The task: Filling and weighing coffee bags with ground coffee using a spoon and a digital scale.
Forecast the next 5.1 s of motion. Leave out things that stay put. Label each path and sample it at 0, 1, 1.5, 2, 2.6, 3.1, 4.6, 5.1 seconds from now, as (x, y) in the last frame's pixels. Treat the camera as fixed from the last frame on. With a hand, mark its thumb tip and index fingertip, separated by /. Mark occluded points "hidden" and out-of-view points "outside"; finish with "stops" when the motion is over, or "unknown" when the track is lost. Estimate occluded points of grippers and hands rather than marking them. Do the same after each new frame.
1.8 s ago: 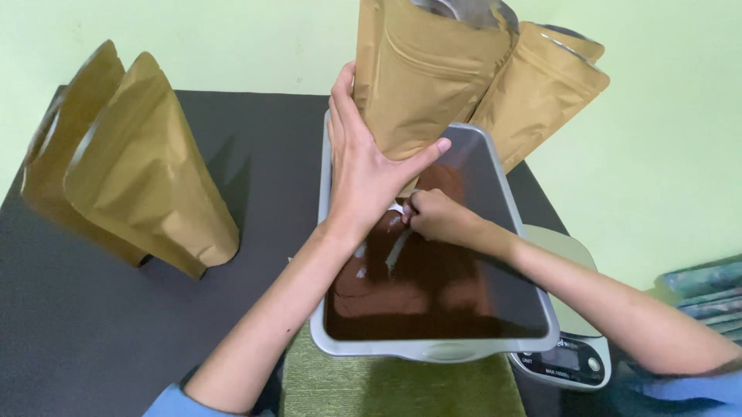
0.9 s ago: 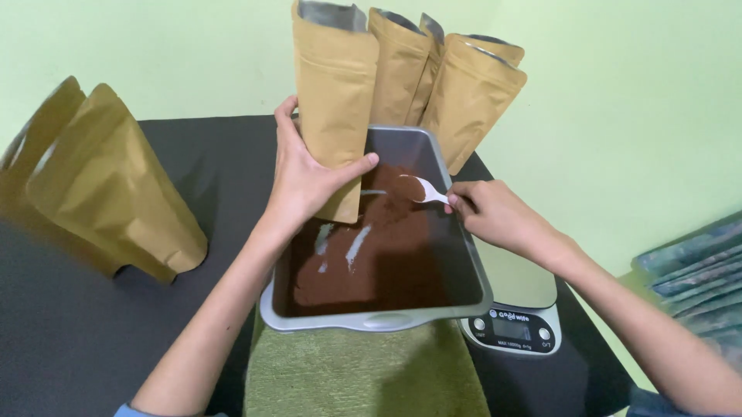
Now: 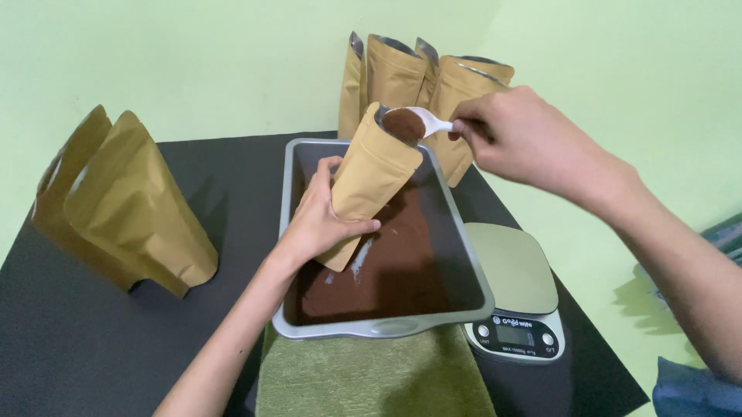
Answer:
white plastic spoon: (431, 123) (375, 227) (438, 140) (442, 98) (457, 298) stops
kraft paper zip pouch: (369, 185) (332, 133) (355, 152) (370, 176) (396, 176) (412, 358) (551, 205) (551, 205)
left hand: (379, 227)/(345, 169) (369, 186)/(294, 127) (378, 199)/(320, 137) (387, 224)/(344, 161) (450, 245)/(335, 160) outside/(372, 353) (381, 264)/(358, 243) (371, 279)/(342, 258)
right hand: (461, 130)/(459, 143) (394, 238)/(397, 238) (464, 153)/(461, 175) (493, 105)/(495, 120) (457, 287)/(444, 255) (475, 405)/(465, 399) (554, 348)/(563, 333) unknown

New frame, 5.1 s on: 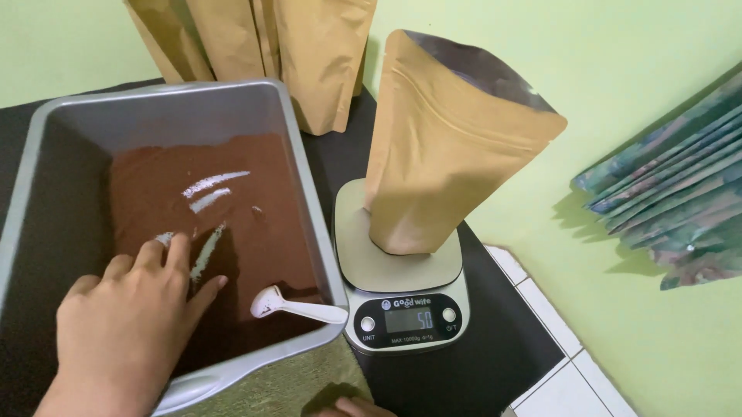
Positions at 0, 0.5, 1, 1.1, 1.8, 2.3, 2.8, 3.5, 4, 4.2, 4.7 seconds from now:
kraft paper zip pouch: (446, 145) (446, 145) (451, 164) (498, 177) (285, 369) outside outside outside outside outside outside
left hand: (222, 287)/(171, 269) (220, 286)/(171, 272) (186, 247)/(139, 222) (147, 281)/(98, 252) outside outside outside outside outside outside unknown

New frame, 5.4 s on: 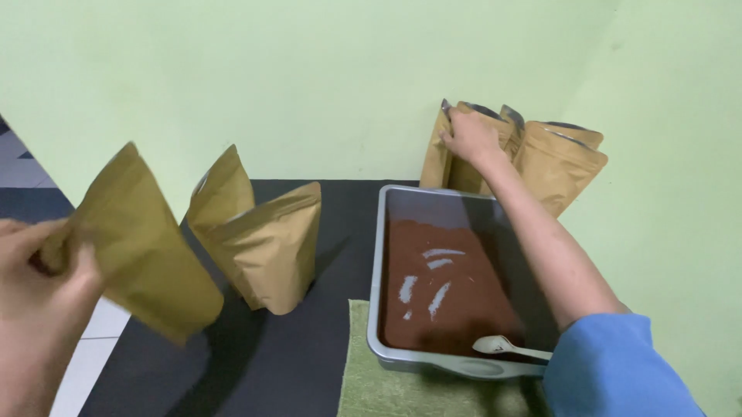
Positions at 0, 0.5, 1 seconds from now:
kraft paper zip pouch: (141, 249) (199, 226) (224, 242)
kraft paper zip pouch: (437, 148) (461, 128) (483, 179)
left hand: (76, 242)/(63, 280) (188, 203)/(163, 240) (512, 278)/(411, 116)
right hand: (446, 130)/(452, 126) (485, 100)/(489, 103) (529, 164)/(542, 169)

